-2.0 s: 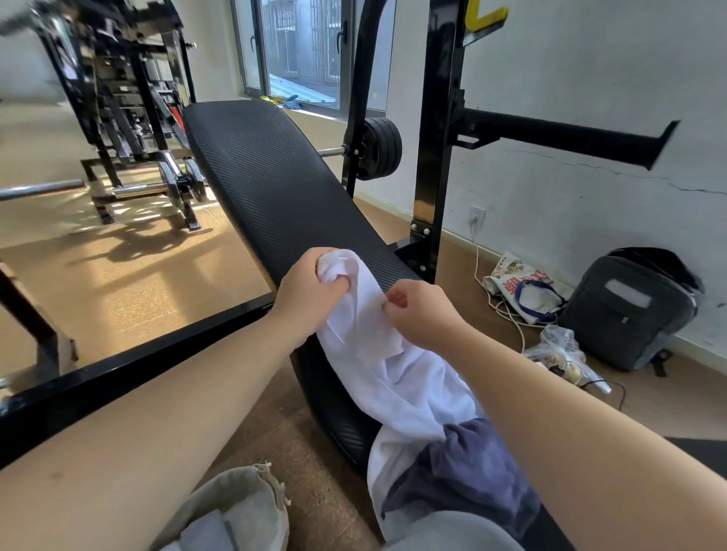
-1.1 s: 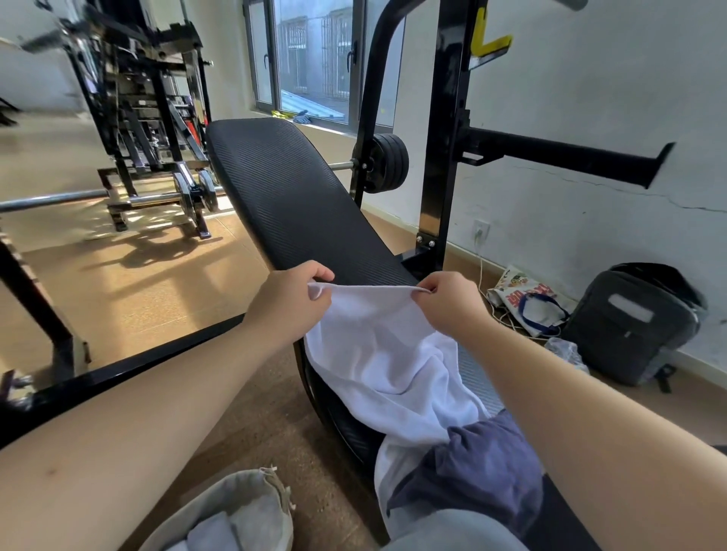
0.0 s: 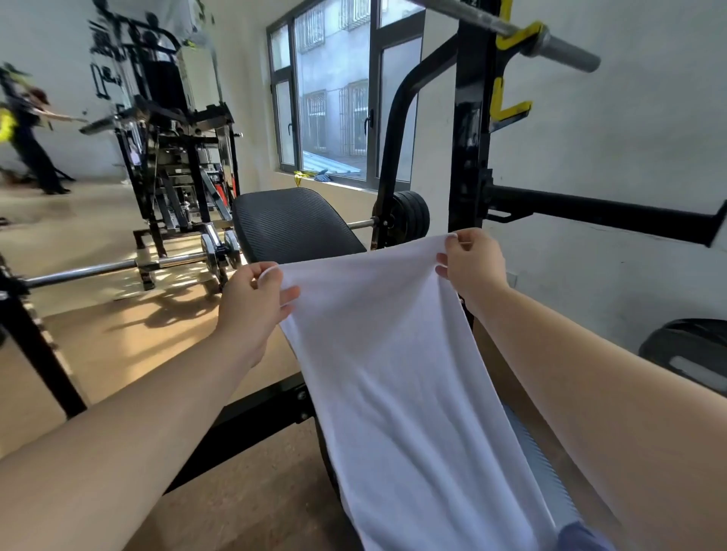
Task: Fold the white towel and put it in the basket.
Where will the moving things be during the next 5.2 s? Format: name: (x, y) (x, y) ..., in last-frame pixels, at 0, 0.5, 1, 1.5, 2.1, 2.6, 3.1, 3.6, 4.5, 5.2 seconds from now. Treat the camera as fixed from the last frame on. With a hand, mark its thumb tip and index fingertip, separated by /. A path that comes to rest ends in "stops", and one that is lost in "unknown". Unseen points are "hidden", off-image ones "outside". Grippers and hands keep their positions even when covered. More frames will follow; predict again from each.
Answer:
white towel: (409, 403) (365, 344) (344, 320) (335, 321) (352, 337) (369, 368) (369, 368) (375, 385) (369, 389) (393, 420)
left hand: (271, 265)/(272, 259) (248, 243)/(250, 238) (238, 239)/(242, 236) (250, 231)/(239, 207) (265, 264)/(263, 240) (336, 324)/(346, 301) (385, 405)/(398, 381) outside/(427, 511) outside/(408, 542) (425, 535)/(412, 535)
right hand: (454, 234)/(448, 237) (403, 214)/(396, 218) (379, 215)/(372, 216) (356, 226)/(356, 220) (361, 256)/(371, 240) (392, 319)/(396, 290) (447, 400)/(444, 372) (512, 464)/(490, 419) (518, 466)/(508, 446) (560, 450)/(533, 437)

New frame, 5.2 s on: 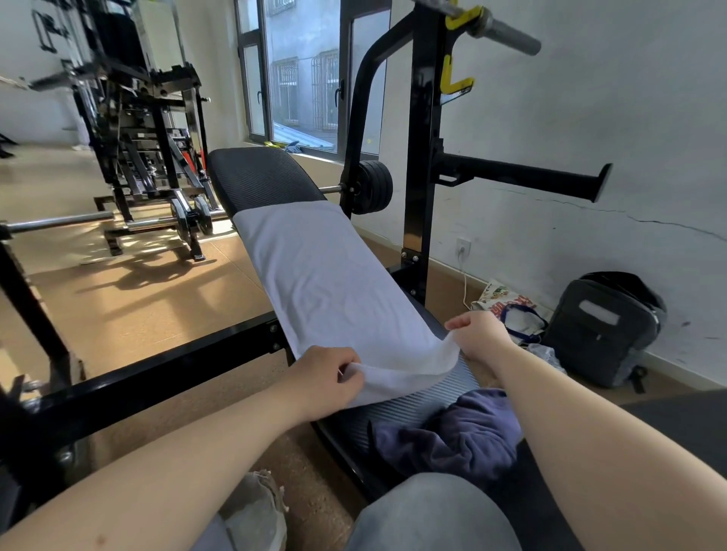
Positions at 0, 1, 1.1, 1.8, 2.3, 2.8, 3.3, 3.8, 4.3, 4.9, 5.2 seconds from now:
white towel: (338, 301) (330, 277) (325, 273) (313, 263) (312, 268) (313, 260) (287, 229) (224, 266) (185, 329) (167, 379) (170, 397)
left hand: (358, 370)/(351, 377) (259, 253)/(267, 256) (252, 243)/(261, 247) (236, 201)/(240, 206) (244, 208)/(248, 208) (238, 206)/(236, 205) (189, 174)/(192, 173) (93, 210)/(96, 208) (48, 295)/(49, 291) (29, 353)/(39, 351) (44, 364)/(51, 361)
right hand: (462, 335)/(446, 329) (402, 231)/(398, 233) (393, 222)/(389, 224) (353, 187)/(348, 189) (334, 214)/(336, 213) (337, 190)/(337, 191) (344, 147)/(341, 147) (283, 172)/(285, 176) (254, 240)/(255, 249) (253, 298)/(253, 303) (256, 312)/(258, 317)

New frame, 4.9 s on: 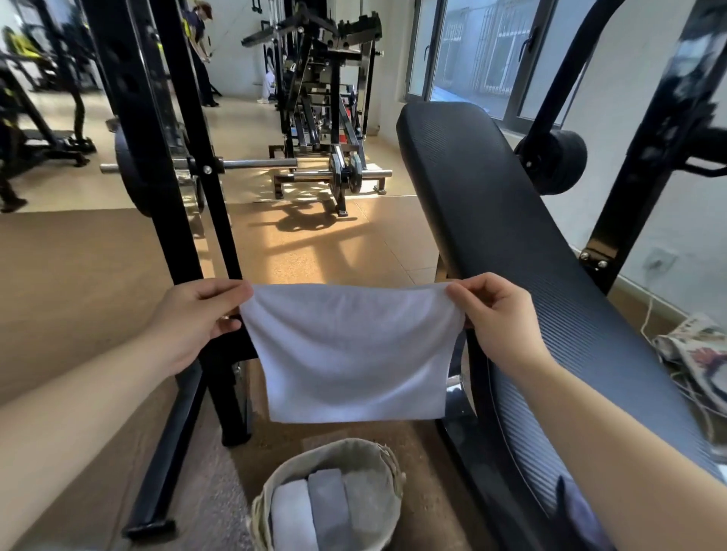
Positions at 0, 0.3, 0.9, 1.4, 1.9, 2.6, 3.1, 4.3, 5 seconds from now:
white towel: (354, 352) (350, 371) (346, 380) (346, 408) (362, 421) (362, 415) (365, 407) (369, 422) (352, 419)
left hand: (246, 289)/(251, 288) (252, 301)/(255, 298) (253, 319)/(259, 318) (314, 345)/(314, 342) (358, 353)/(363, 350) (316, 352)/(330, 347) (348, 373)/(347, 367) (320, 384)/(332, 360) (307, 370)/(315, 372)
right hand: (451, 285)/(452, 291) (452, 302)/(452, 309) (440, 327)/(436, 328) (398, 353)/(399, 349) (365, 350)/(365, 354) (382, 357)/(380, 355) (387, 358)/(385, 354) (386, 375)/(375, 367) (392, 383)/(383, 379)

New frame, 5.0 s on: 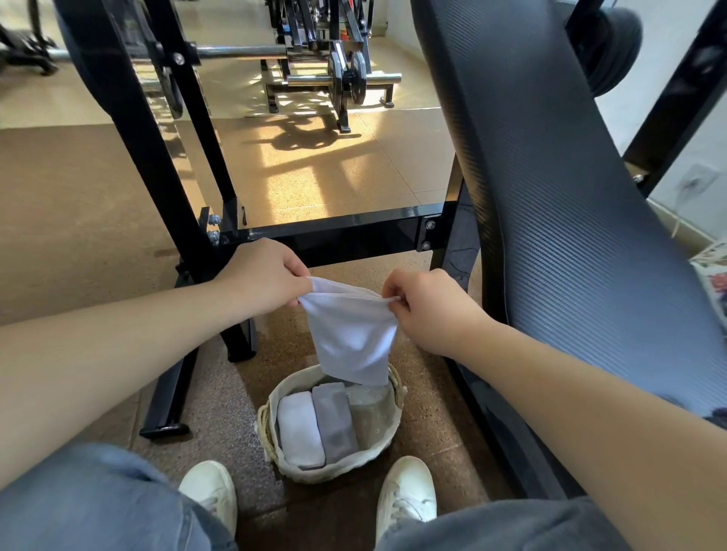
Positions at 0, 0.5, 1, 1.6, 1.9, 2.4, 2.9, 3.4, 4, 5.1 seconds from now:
white towel: (352, 332) (369, 347) (351, 320) (350, 313) (353, 313) (346, 313) (350, 325) (356, 325) (353, 315) (354, 294)
left hand: (302, 282)/(311, 284) (299, 297)/(310, 309) (317, 283)/(308, 274) (319, 271)/(313, 257) (313, 269)/(325, 267) (312, 272)/(330, 256) (320, 302)/(327, 271) (327, 301)/(321, 303) (315, 264)/(312, 252) (320, 289)/(332, 260)
right hand: (397, 295)/(386, 292) (402, 286)/(391, 281) (404, 276)/(397, 268) (391, 278)/(404, 258) (401, 270)/(409, 261) (395, 281)/(379, 263) (393, 297)/(380, 271) (391, 298)/(392, 297) (391, 283)/(394, 259) (400, 286)/(391, 254)

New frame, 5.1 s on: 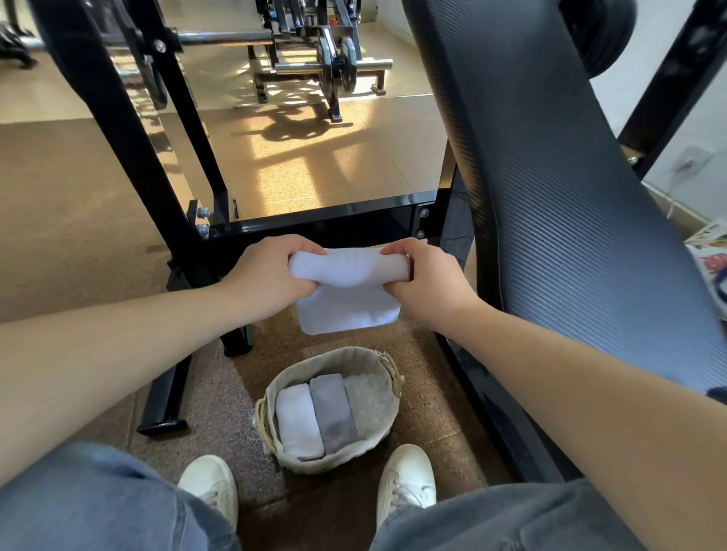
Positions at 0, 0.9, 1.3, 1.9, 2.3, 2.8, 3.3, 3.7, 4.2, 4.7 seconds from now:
white towel: (348, 284) (348, 280) (351, 274) (353, 262) (347, 259) (362, 242) (358, 259) (358, 278) (358, 277) (356, 325)
left hand: (313, 280)/(324, 250) (312, 251)/(315, 238) (326, 284)/(329, 242) (313, 286)/(327, 241) (303, 276)/(316, 238) (361, 252)/(342, 211) (355, 278)/(353, 211) (369, 279)/(351, 227) (362, 278)/(354, 221) (348, 328)/(340, 284)
right hand: (394, 275)/(384, 243) (387, 256)/(403, 226) (383, 274)/(382, 220) (382, 284)/(376, 230) (380, 274)/(374, 244) (365, 280)/(385, 259) (367, 275)/(365, 239) (362, 299)/(359, 226) (363, 300)/(368, 222) (360, 340)/(348, 278)

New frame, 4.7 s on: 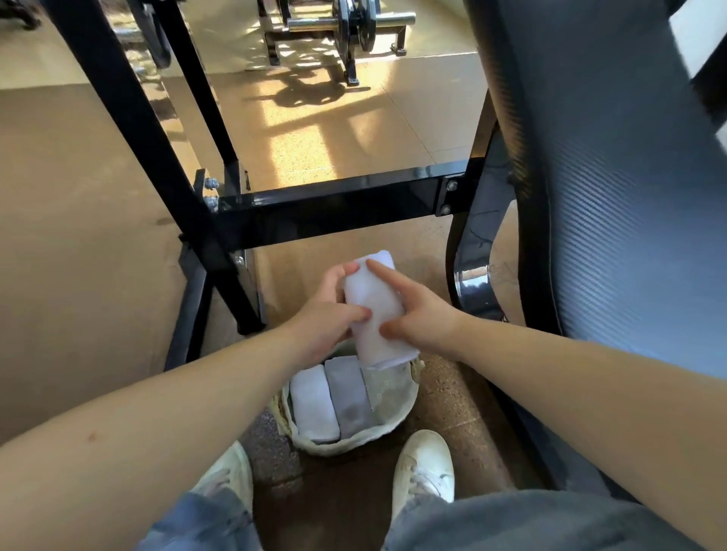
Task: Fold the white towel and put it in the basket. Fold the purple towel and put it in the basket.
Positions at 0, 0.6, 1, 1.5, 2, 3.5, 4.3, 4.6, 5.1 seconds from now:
white towel: (377, 311) (374, 370) (374, 374) (374, 377) (376, 379) (374, 385) (379, 391) stops
left hand: (368, 313)/(359, 265) (351, 405)/(357, 376) (343, 412)/(356, 382) (340, 407)/(345, 387) (338, 408)/(345, 388) (345, 426)/(347, 388) (328, 382)/(329, 358) (342, 340)/(341, 306) (439, 304)/(447, 248)
right hand: (381, 328)/(368, 259) (379, 380)/(367, 336) (378, 381)/(372, 343) (384, 381)/(365, 344) (377, 391)/(375, 358) (386, 414)/(358, 363) (367, 363)/(362, 332) (364, 323)/(365, 272) (464, 285)/(482, 211)

